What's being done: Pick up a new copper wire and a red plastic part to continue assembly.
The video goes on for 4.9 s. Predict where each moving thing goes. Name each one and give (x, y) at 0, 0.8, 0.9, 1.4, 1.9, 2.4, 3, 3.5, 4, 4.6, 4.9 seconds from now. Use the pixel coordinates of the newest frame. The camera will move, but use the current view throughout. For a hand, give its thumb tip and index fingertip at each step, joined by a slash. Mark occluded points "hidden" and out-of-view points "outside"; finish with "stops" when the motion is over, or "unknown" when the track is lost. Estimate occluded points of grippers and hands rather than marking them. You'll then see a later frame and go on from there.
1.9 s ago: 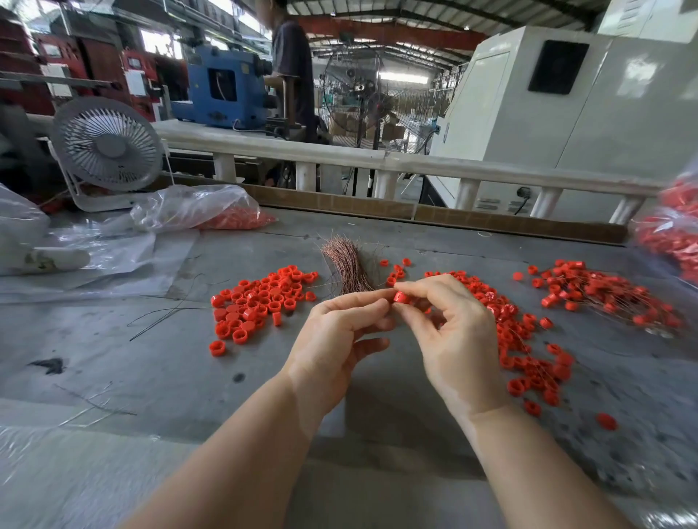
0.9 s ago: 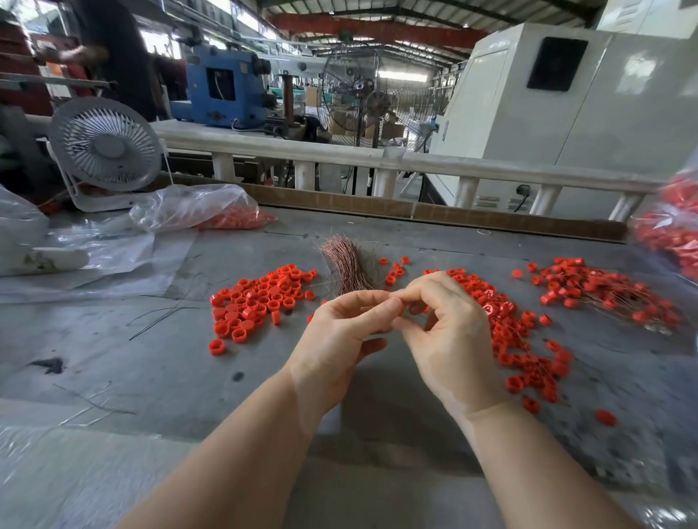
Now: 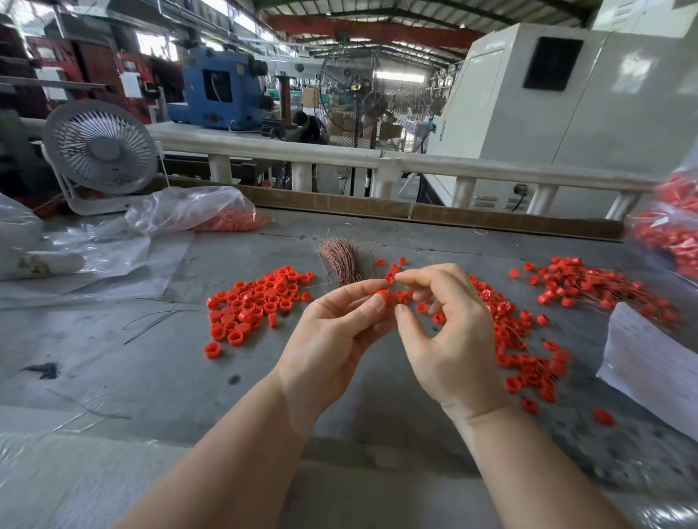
thin copper wire: hidden (398, 287) (398, 287) (396, 288) (397, 288) (430, 263) (402, 284) (416, 279) hidden hidden hidden
left hand: (385, 304)/(397, 289) (389, 300)/(398, 284) (390, 302)/(399, 286) (388, 300)/(397, 289) (389, 300)/(401, 285) (379, 300)/(385, 283) (388, 303)/(399, 290) (391, 316)/(400, 296) (396, 314)/(400, 288) stops
right hand: (402, 299)/(396, 279) (402, 294)/(392, 281) (403, 294)/(393, 280) (397, 297)/(389, 282) (394, 296)/(389, 284) (408, 288)/(418, 283) (382, 301)/(382, 300) (393, 302)/(389, 307) (394, 296)/(389, 302) stops

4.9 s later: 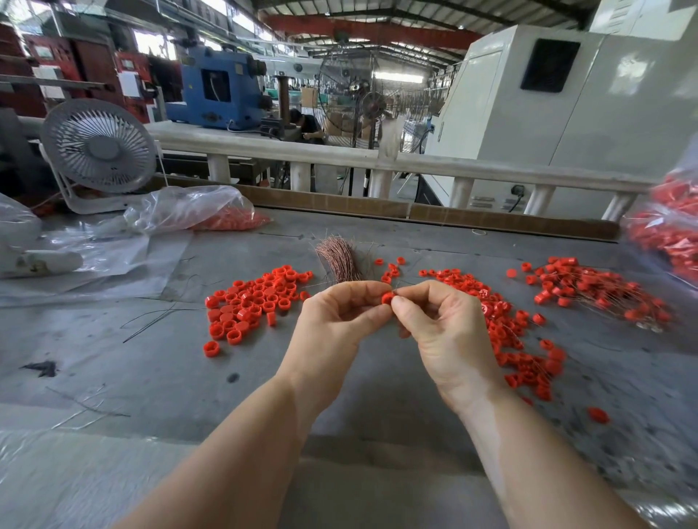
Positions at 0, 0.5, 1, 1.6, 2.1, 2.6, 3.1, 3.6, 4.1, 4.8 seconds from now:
red plastic seal cap: (387, 298) (380, 294) hidden hidden hidden hidden (381, 305) (383, 299) (368, 296) (362, 297)
red plastic seal insert: hidden hidden hidden hidden hidden hidden (383, 300) (386, 296) (397, 296) (372, 355)
thin copper wire: hidden (388, 296) (385, 299) (386, 305) hidden hidden hidden hidden (357, 328) (351, 336)
left hand: (393, 309)/(394, 291) (383, 304)/(391, 295) (369, 294)/(378, 290) (380, 310)/(384, 306) (381, 301)/(384, 296) (381, 304)/(388, 306) (375, 307)/(398, 302) (380, 304)/(389, 294) (367, 297)/(372, 292) (364, 297)/(365, 289)
right hand: (387, 296)/(387, 300) (387, 298)/(378, 298) (391, 296)/(384, 304) (387, 298)/(383, 311) (384, 315)/(366, 284) (382, 310)/(370, 294) (384, 307)/(378, 300) (384, 306)/(382, 301) (397, 298)/(396, 305) (370, 352)/(375, 355)

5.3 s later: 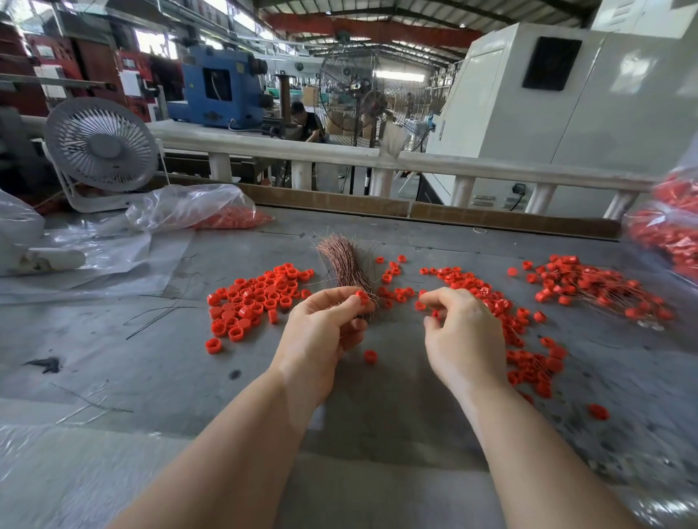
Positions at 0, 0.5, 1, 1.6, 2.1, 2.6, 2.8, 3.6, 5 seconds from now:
red plastic seal cap: (361, 297) (364, 298) (376, 300) (377, 296) (381, 298) (381, 297) (382, 298) (383, 291) (343, 284)
thin copper wire: (365, 314) (372, 310) (388, 307) (390, 298) (391, 300) (390, 300) (392, 300) (396, 307) hidden
left hand: (364, 297)/(365, 290) (364, 297)/(367, 293) (375, 301)/(381, 294) (373, 301)/(384, 287) (373, 304)/(391, 291) (378, 306)/(392, 291) (377, 309)/(392, 293) (380, 306)/(394, 286) (346, 292)/(347, 278)
right hand: (429, 314)/(419, 296) (407, 328)/(401, 313) (391, 309)/(386, 305) (395, 296)/(390, 301) (394, 300)/(391, 308) (393, 299)/(391, 311) (393, 299)/(392, 310) (386, 304)/(385, 307) (365, 350)/(361, 350)

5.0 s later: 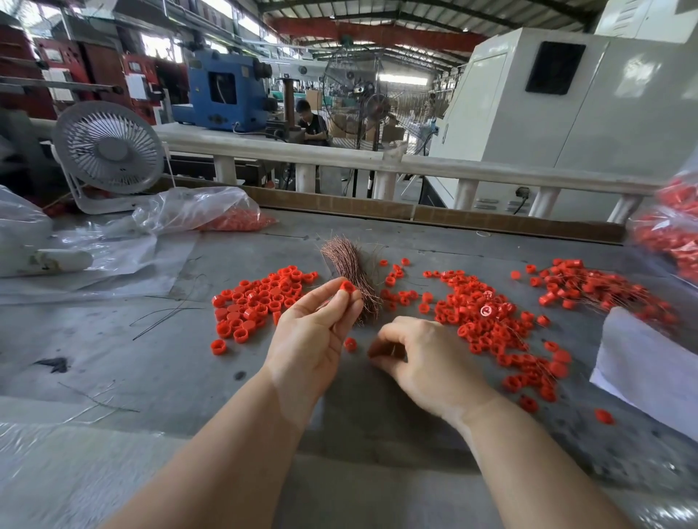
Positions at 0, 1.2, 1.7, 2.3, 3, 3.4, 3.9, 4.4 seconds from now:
red plastic seal cap: (347, 287) (383, 295) stops
red plastic seal insert: (350, 345) (400, 290) (401, 287) (396, 292) (393, 294) (395, 292) (405, 287) (407, 284)
left hand: (349, 294)/(350, 281) (381, 304)/(393, 289) stops
right hand: (368, 352)/(364, 352) (398, 298)/(399, 284) (399, 290)/(400, 287) (393, 295)/(395, 292) (391, 297)/(391, 291) (391, 295)/(394, 293) (401, 290)/(401, 285) (402, 287)/(405, 284)

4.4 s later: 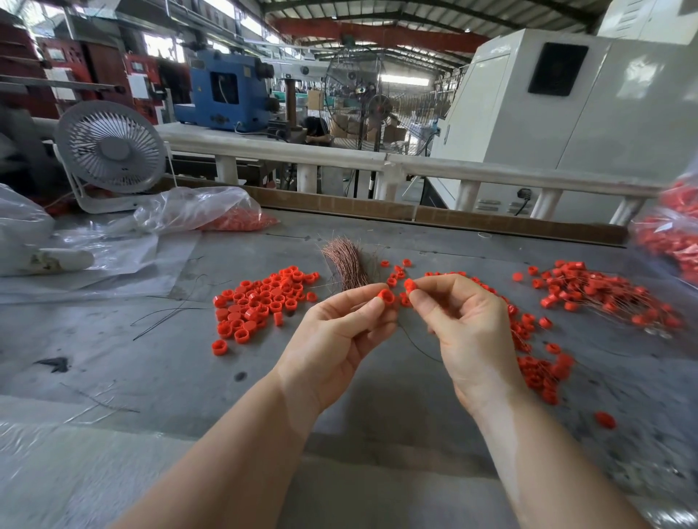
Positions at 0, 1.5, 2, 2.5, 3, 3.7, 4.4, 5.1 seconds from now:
red plastic seal cap: (386, 296) (389, 301) (390, 298) (390, 300) (389, 300) (385, 310) (385, 321) (386, 322)
red plastic seal insert: (410, 286) (394, 300) (396, 298) (396, 299) (394, 300) (390, 310) (388, 321) (389, 322)
left hand: (385, 304)/(397, 292) (390, 308)/(400, 296) (392, 308)/(402, 291) (393, 307)/(403, 294) (391, 310)/(398, 291) (385, 316)/(392, 302) (383, 327)/(393, 316) (384, 325)/(392, 315)
right hand: (405, 289)/(408, 285) (399, 303)/(394, 303) (402, 301)/(398, 301) (402, 302)/(397, 301) (400, 303)/(396, 304) (397, 315)/(391, 314) (396, 331)/(395, 330) (398, 329)/(395, 329)

